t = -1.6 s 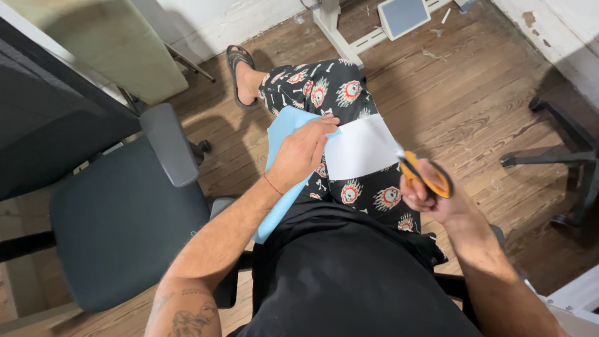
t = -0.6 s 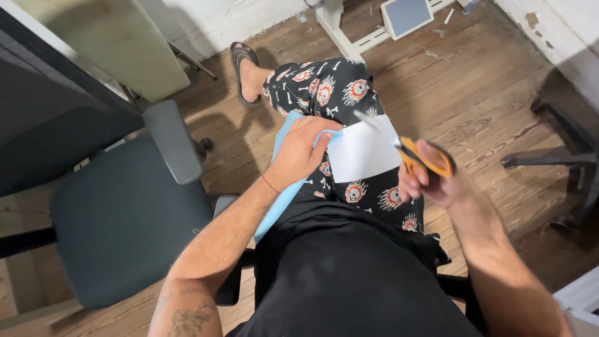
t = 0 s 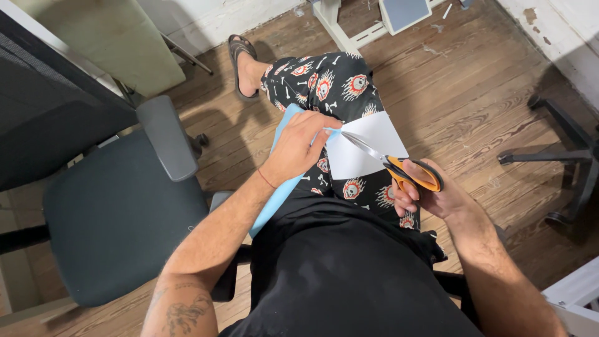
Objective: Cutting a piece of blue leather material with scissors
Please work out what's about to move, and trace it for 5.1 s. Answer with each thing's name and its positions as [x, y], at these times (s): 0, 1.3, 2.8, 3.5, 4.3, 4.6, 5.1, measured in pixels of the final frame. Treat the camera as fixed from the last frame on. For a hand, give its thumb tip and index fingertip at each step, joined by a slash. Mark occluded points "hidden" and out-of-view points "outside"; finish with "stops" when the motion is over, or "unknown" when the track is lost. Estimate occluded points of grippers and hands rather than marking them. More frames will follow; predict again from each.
orange and black scissors: [393, 165] [390, 136] [404, 136] [396, 116] [405, 149] stops
light blue leather piece: [283, 159] [272, 162] [275, 164] [278, 134] [284, 129] stops
left hand: [327, 128]/[339, 125] [326, 135]/[332, 129] [325, 133]/[332, 126] [340, 118]/[350, 109] [335, 118]/[346, 111] stops
right hand: [407, 162]/[416, 200] [394, 145]/[399, 173] [400, 151]/[401, 184] [393, 128]/[383, 152] [426, 147]/[431, 182] [426, 145]/[429, 184] [430, 144]/[431, 183]

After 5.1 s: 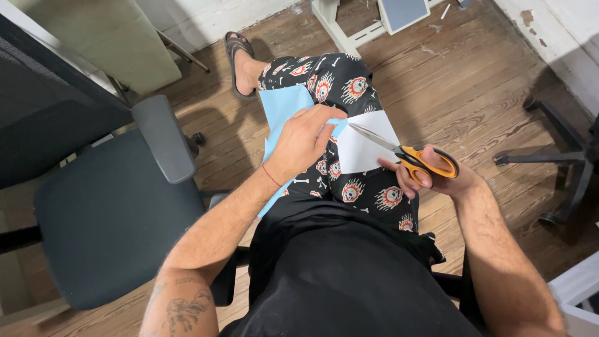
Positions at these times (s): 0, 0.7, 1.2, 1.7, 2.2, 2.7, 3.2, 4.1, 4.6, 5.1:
orange and black scissors: [402, 152] [402, 151] [411, 148] [420, 128] [403, 147] [399, 154] [401, 155] [405, 148] [401, 151] [401, 153]
light blue leather piece: [280, 131] [280, 129] [282, 126] [287, 127] [285, 130] [282, 132] [286, 126] [287, 120] stops
left hand: [331, 123]/[344, 117] [331, 123]/[344, 118] [325, 120]/[335, 111] [356, 133]/[364, 113] [331, 137]/[326, 123] [331, 141]/[325, 128] [329, 138]/[325, 123] [335, 137]/[333, 120] [331, 142]/[328, 126] [333, 139]/[330, 127]
right hand: [428, 147]/[429, 186] [425, 149]/[427, 186] [436, 146]/[434, 185] [451, 163]/[440, 167] [429, 135]/[439, 171] [426, 145]/[431, 180] [425, 149]/[434, 186] [435, 131]/[440, 171] [432, 136]/[434, 177] [429, 138]/[434, 180]

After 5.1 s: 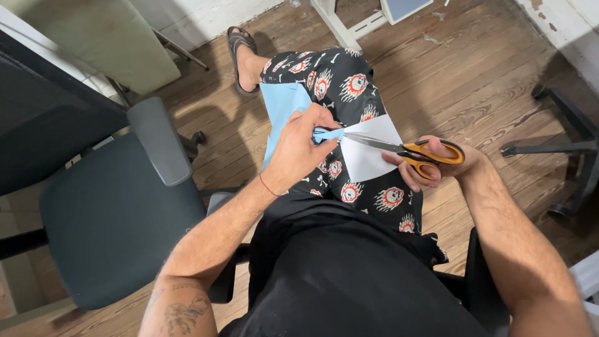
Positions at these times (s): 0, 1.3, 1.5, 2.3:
orange and black scissors: [404, 151] [402, 152] [408, 147] [412, 138]
light blue leather piece: [282, 120] [284, 111] [282, 123] [261, 125]
left hand: [334, 138]/[330, 125] [325, 133]/[320, 124] [307, 122]/[298, 114] [334, 137]/[339, 120]
right hand: [433, 135]/[440, 178] [430, 144]/[439, 178] [443, 138]/[443, 177] [451, 133]/[430, 176]

